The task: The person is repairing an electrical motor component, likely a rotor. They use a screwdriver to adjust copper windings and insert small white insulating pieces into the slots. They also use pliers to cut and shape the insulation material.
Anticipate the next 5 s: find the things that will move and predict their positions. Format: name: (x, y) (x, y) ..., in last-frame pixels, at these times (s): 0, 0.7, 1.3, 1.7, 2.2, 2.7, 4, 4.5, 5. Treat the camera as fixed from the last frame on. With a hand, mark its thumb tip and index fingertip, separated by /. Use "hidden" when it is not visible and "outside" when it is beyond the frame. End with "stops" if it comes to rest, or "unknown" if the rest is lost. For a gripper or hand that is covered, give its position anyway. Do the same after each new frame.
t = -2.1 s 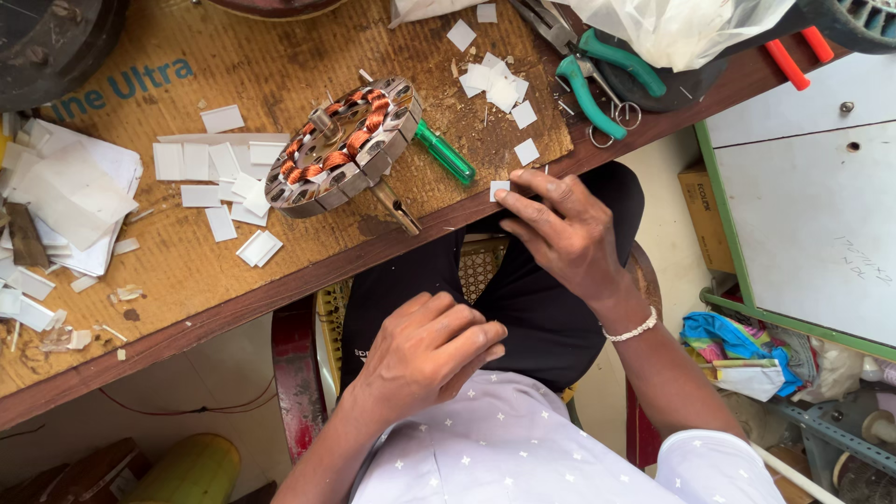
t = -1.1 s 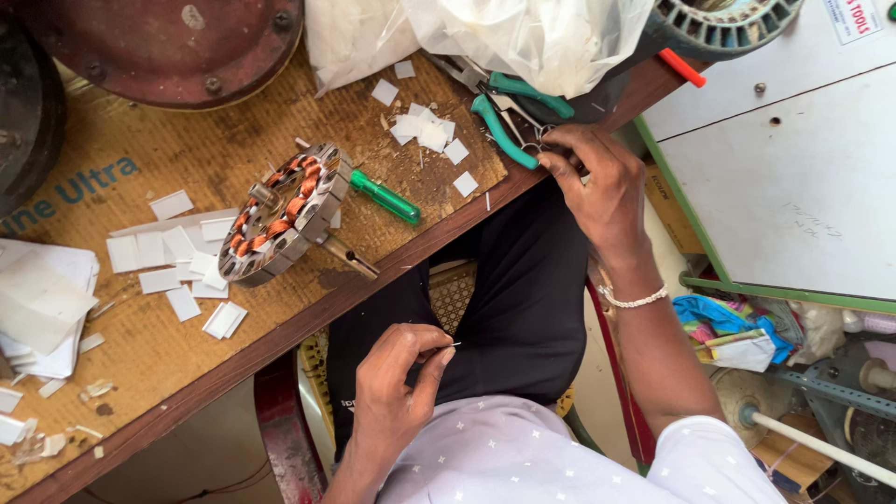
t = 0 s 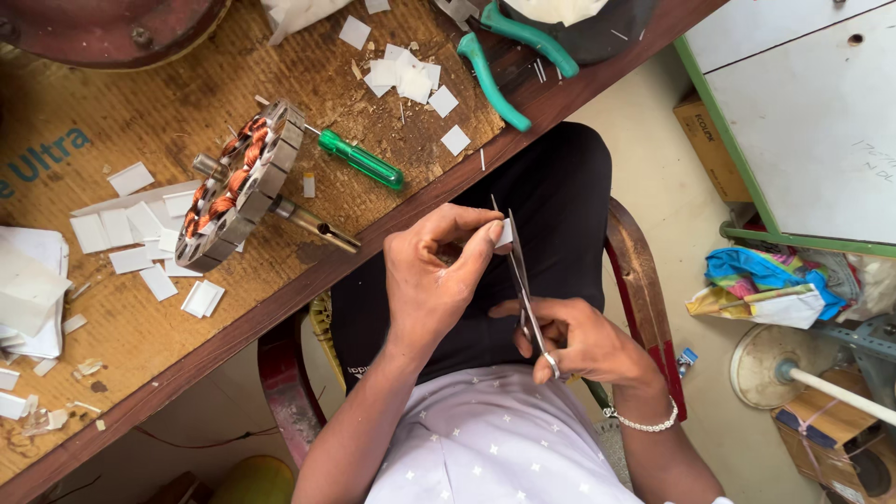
metal scissors: (522, 287) (515, 269) (564, 221) (530, 258) (507, 279) (507, 273) (563, 220) (532, 19) (505, 43)
small white insulation piece: (503, 234) (491, 225) (487, 237) (507, 248) (488, 229) (489, 227) (450, 231) (444, 244) (422, 257)
left hand: (491, 226)/(495, 217) (481, 218)/(482, 212) (475, 232)/(475, 218) (488, 247)/(497, 237) (477, 226)/(480, 222) (478, 224)/(483, 217) (443, 231)/(450, 226) (437, 253)/(435, 242) (406, 270)/(398, 259)
right hand: (533, 378)/(505, 316) (525, 365)/(501, 313) (539, 318)/(522, 273) (517, 357)/(497, 297) (511, 379)/(480, 313) (511, 373)/(480, 310) (565, 284)/(551, 236) (584, 99)/(608, 69) (426, 258)/(426, 237)

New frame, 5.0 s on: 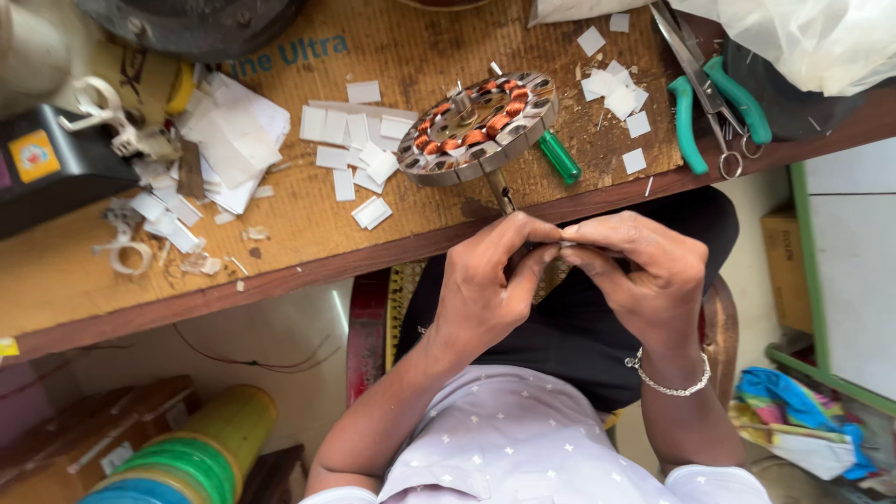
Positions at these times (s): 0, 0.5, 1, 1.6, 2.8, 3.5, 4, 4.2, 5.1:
motor rotor with copper windings: (477, 129) (477, 129) (477, 129) (477, 129) (477, 129) (477, 129) (477, 129) (477, 129) (487, 90)
small white insulation piece: (566, 242) (551, 256) (545, 249) (600, 258) (585, 269) (581, 272) (579, 301) (570, 300) (538, 124)
left hand: (548, 248)/(549, 235) (542, 264)/(544, 255) (541, 245)/(536, 239) (576, 266)/(577, 249) (569, 281)/(577, 268) (577, 277)/(573, 267) (571, 311)/(577, 278) (567, 303)/(566, 283) (476, 117)/(479, 70)
right hand: (565, 245)/(574, 227) (563, 256)/(567, 254) (551, 247)/(559, 236) (603, 261)/(615, 240) (574, 288)/(597, 275) (578, 267)/(593, 260) (585, 290)/(587, 282) (580, 293)/(578, 287) (540, 123)/(556, 112)

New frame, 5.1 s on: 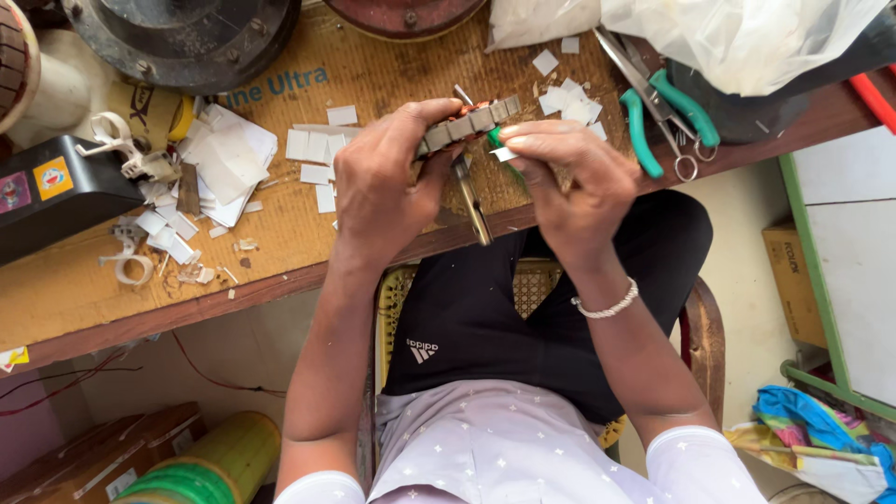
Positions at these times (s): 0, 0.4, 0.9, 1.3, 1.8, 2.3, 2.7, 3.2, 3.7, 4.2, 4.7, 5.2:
motor rotor with copper windings: (459, 127) (456, 137) (465, 123) (463, 124) (463, 131) (457, 139) (474, 154) (478, 152) (475, 157) (478, 214) (473, 206) (469, 199)
small white insulation piece: (503, 154) (472, 166) (482, 172) (496, 143) (484, 143) (482, 154) (489, 167) (481, 167) hidden hidden hidden hidden
left hand: (453, 151)/(451, 111) (464, 158)/(458, 104) (451, 142)/(457, 89) (475, 141)/(471, 93) (474, 147)/(477, 108) (462, 158)/(473, 93) (469, 183)/(474, 136) (467, 182)/(470, 134) (467, 185)/(467, 149) (461, 254)/(485, 198) (489, 247)/(475, 210) (483, 231)/(462, 203)
right hand: (505, 153)/(517, 144) (479, 163)/(492, 156) (480, 164)/(493, 161) (504, 137)/(523, 130) (501, 145)/(494, 134) (498, 162)/(499, 151) (520, 171)/(503, 162) (515, 190)/(489, 167) (506, 186)/(478, 170) (482, 246)/(491, 199) (489, 242)/(491, 197) (488, 226)/(482, 180)

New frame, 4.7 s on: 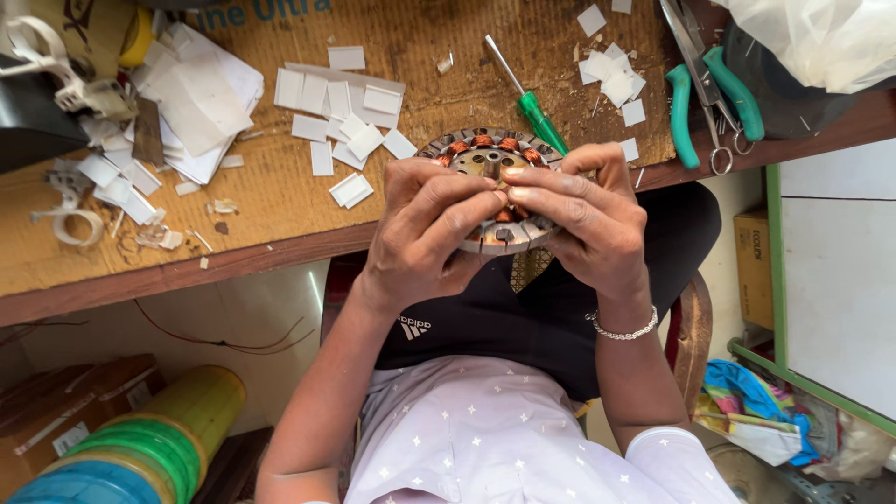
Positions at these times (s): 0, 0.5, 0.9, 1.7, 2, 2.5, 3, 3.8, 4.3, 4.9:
motor rotor with copper windings: (493, 189) (489, 182) (486, 178) (480, 97) (487, 96) (497, 151) (486, 133) (486, 138) (501, 145) (503, 145)
green-handled screwdriver: (532, 109) (532, 109) (532, 109) (532, 109) (532, 109) (532, 109) (532, 109) (532, 109) (670, 172) (672, 228)
left hand: (502, 236)/(498, 196) (498, 217)/(480, 184) (496, 220)/(481, 191) (485, 120)/(481, 48) (476, 120)/(485, 53) (472, 186)/(502, 137) (497, 181)/(503, 141) (498, 189)/(483, 131) (480, 190)/(479, 148) (494, 189)/(491, 146)
right hand: (505, 231)/(515, 181) (505, 213)/(508, 160) (499, 210)/(513, 174) (512, 117)/(517, 97) (495, 125)/(516, 106) (529, 173)/(554, 114) (513, 151)/(533, 116) (625, 148)/(619, 134) (667, 174)/(678, 143) (641, 223)/(752, 197)

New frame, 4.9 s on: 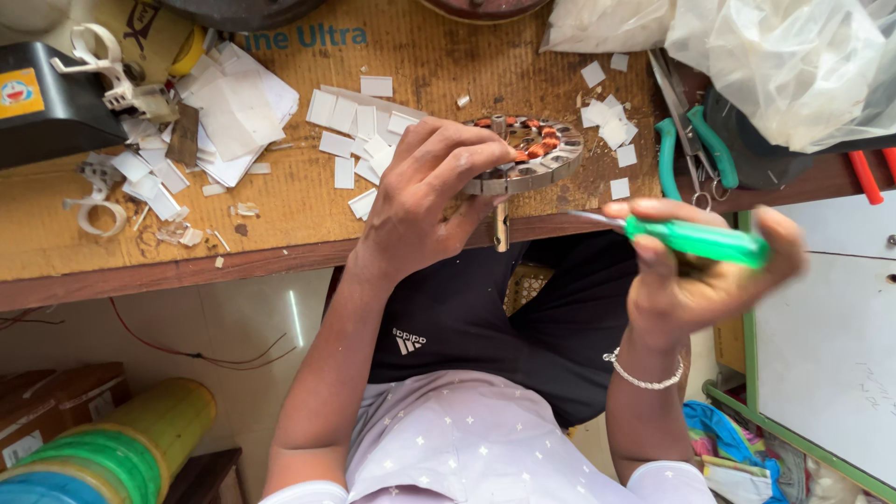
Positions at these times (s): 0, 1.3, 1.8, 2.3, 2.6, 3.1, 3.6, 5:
motor rotor with copper windings: (512, 155) (509, 150) (515, 151) (518, 150) (523, 152) (523, 150) (519, 134) (531, 157)
green-handled screwdriver: (669, 235) (618, 224) (601, 228) (624, 224) (602, 247) (620, 270) (641, 220) (647, 264)
left hand: (500, 197)/(503, 155) (509, 181)/(525, 137) (515, 181)/(534, 134) (516, 187)/(535, 137) (510, 184)/(540, 138) (517, 185)/(544, 132) (504, 184)/(550, 120) (522, 201)/(534, 152)
right hand: (637, 234)/(737, 215) (575, 215)/(615, 194) (556, 215)/(588, 191) (587, 215)/(611, 194) (567, 226)/(597, 208) (602, 250)/(631, 227) (629, 177)/(646, 157) (612, 252)/(643, 227)

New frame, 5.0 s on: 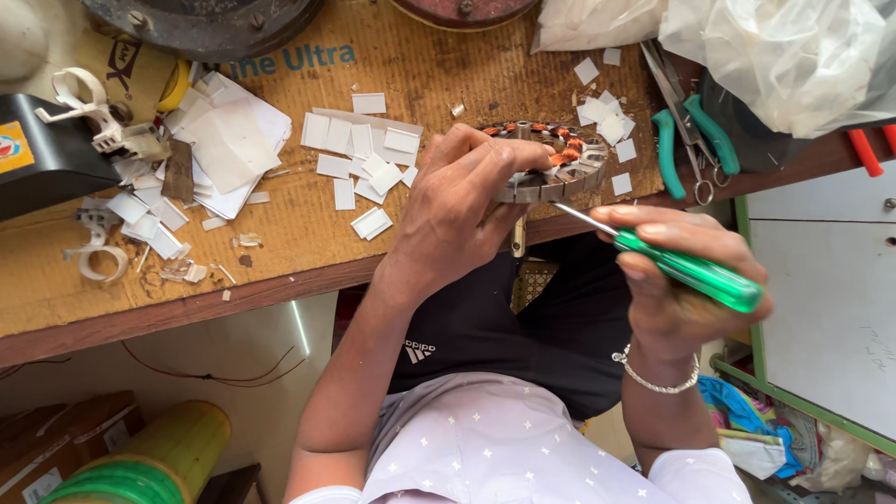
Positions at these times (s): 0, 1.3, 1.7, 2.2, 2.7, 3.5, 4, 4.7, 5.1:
motor rotor with copper windings: (538, 162) (544, 165) (542, 169) (555, 167) (548, 167) (543, 169) (545, 173) (537, 152) (535, 145)
green-handled screwdriver: (658, 256) (620, 253) (676, 274) (673, 231) (643, 255) (632, 251) (664, 276) (621, 282) (611, 283)
left hand: (531, 206)/(541, 159) (538, 191)/(555, 150) (543, 205)/(560, 154) (556, 201)/(564, 166) (519, 201)/(543, 175) (518, 221)/(549, 148) (532, 211)/(544, 157) (532, 193)/(554, 166) (518, 189)/(542, 162)
right hand: (629, 256)/(657, 227) (572, 241)/(600, 223) (645, 276)/(661, 243) (637, 234)/(644, 210) (600, 248)/(614, 219) (580, 243)/(602, 216) (630, 272)/(639, 244) (623, 284)/(598, 277) (650, 346)/(614, 289)

